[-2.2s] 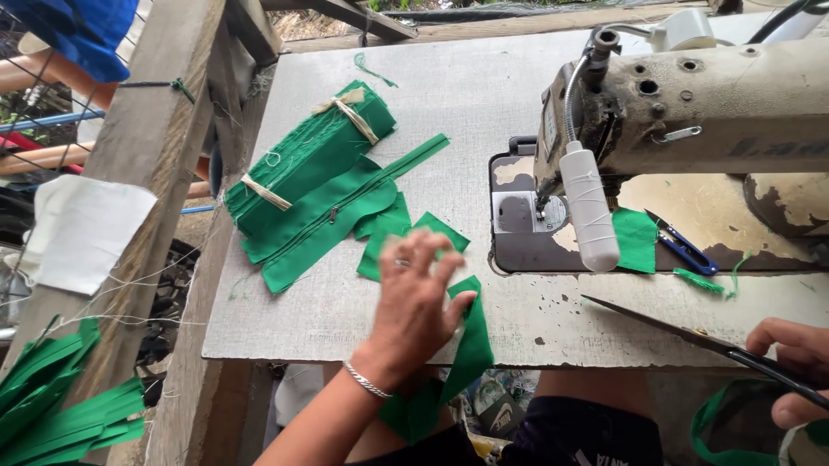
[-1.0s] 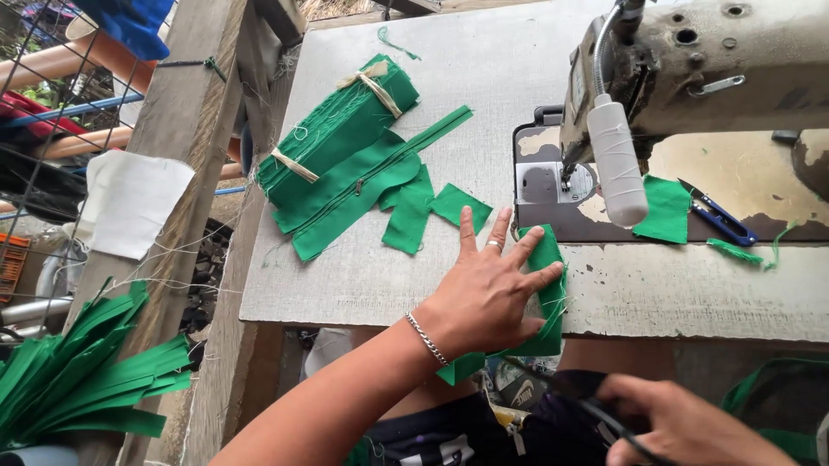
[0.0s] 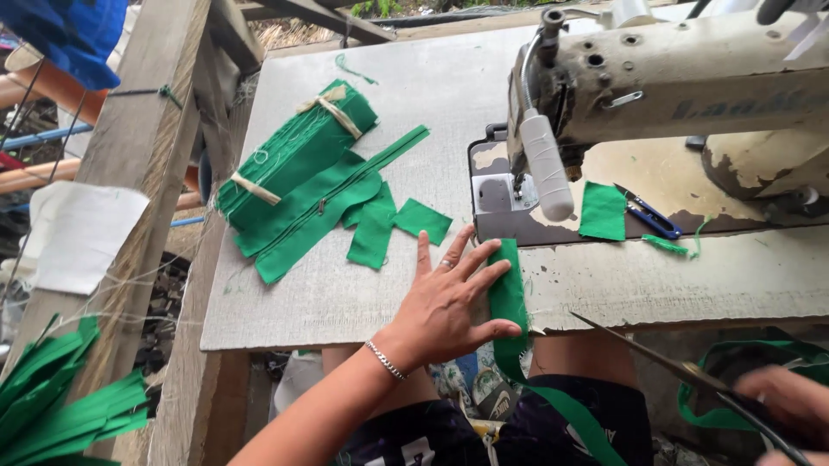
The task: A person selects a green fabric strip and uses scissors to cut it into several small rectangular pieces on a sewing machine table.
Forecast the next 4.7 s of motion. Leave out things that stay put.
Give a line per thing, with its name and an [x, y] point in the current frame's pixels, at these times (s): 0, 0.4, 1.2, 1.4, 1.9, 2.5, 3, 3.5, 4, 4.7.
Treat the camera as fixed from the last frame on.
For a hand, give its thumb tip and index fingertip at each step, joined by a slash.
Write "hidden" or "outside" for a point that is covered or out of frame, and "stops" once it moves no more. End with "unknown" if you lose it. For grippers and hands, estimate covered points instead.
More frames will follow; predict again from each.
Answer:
large black-handled scissors: [700, 378] [680, 342] [600, 314] [596, 314] [621, 309] [692, 291] [660, 335] [608, 321] [600, 318] [705, 316]
long green fabric strip: [509, 317] [504, 307] [496, 309] [496, 310] [499, 323] [501, 325] [508, 316] [504, 318] [506, 322] [510, 340]
small green fabric rectangle: hidden hidden hidden hidden [507, 265] [543, 209] stops
small green fabric rectangle: hidden hidden hidden hidden hidden hidden hidden hidden [508, 284] [493, 255]
left hand: [520, 333]/[508, 264] [517, 336]/[495, 263] [509, 337]/[487, 258] [508, 337]/[487, 258] [511, 334]/[491, 259] [502, 302]/[483, 286] [520, 349]/[503, 275] [517, 340]/[498, 272] [518, 342]/[498, 267] [514, 318]/[500, 276]
right hand: [748, 462]/[731, 403] [736, 407]/[696, 351] [659, 364]/[631, 320] [656, 366]/[628, 318] [681, 366]/[661, 315] [723, 354]/[718, 304] [717, 402]/[691, 353] [650, 372]/[640, 326] [659, 370]/[647, 331] [756, 381]/[732, 330]

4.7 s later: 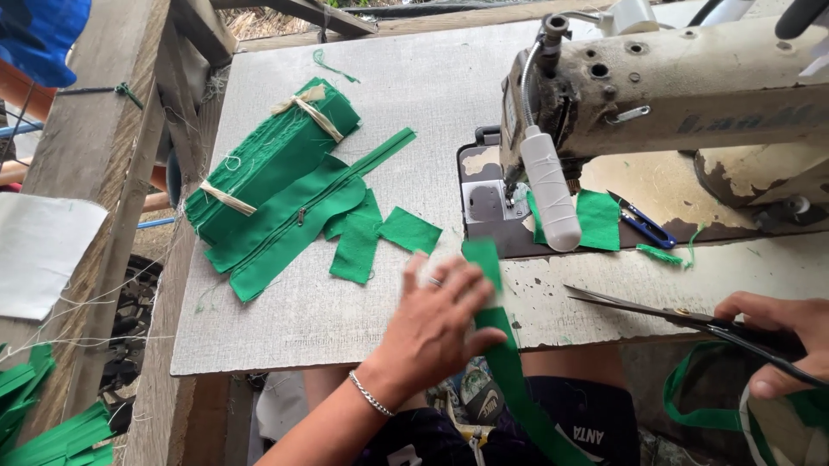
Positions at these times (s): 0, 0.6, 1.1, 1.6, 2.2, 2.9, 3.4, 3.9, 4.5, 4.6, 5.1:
large black-handled scissors: [693, 320] [653, 333] [634, 326] [594, 317] [595, 317] [677, 337] [635, 333] [598, 328] [594, 327] [594, 326] [615, 321]
long green fabric strip: [503, 356] [501, 334] [492, 315] [489, 309] [493, 332] [490, 320] [493, 317] [491, 313] [491, 312] [491, 313] [498, 343]
small green fabric rectangle: [482, 263] [424, 201] stops
small green fabric rectangle: hidden hidden hidden hidden [484, 284] [475, 219] stops
left hand: [507, 334]/[490, 288] [517, 368]/[488, 289] [507, 355]/[474, 270] [505, 356]/[473, 270] [507, 357]/[473, 266] [512, 345]/[495, 270] [510, 346]/[485, 269] [510, 363]/[483, 267] stops
right hand: [745, 386]/[719, 333] [708, 399]/[678, 340] [685, 382]/[660, 328] [648, 374]/[623, 320] [650, 373]/[628, 320] [726, 403]/[694, 340] [687, 396]/[665, 345] [647, 387]/[632, 333] [640, 384]/[628, 326] [640, 385]/[627, 326] [671, 380]/[653, 328]

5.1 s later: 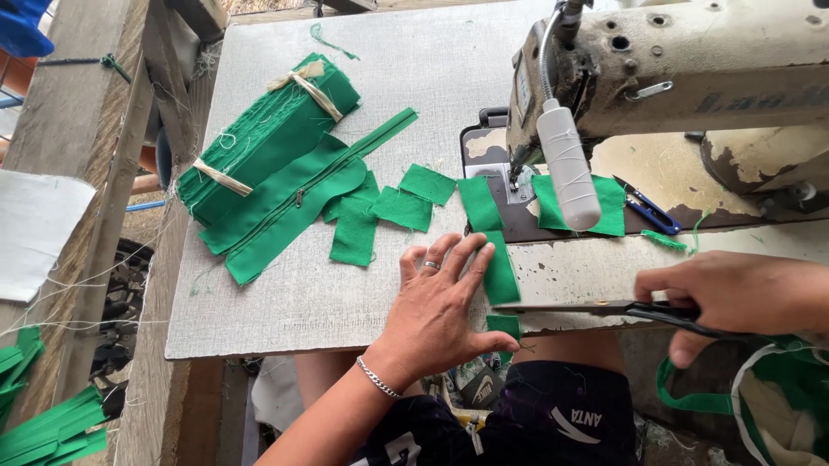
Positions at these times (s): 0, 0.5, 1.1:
large black-handled scissors: [618, 308] [711, 319] [792, 324]
small green fabric rectangle: [500, 269] [507, 250] [507, 250]
left hand: [519, 353]/[488, 248] [517, 343]/[491, 340] [553, 299]/[543, 226]
right hand: [674, 367]/[656, 316] [743, 383]/[727, 315] [785, 386]/[804, 342]

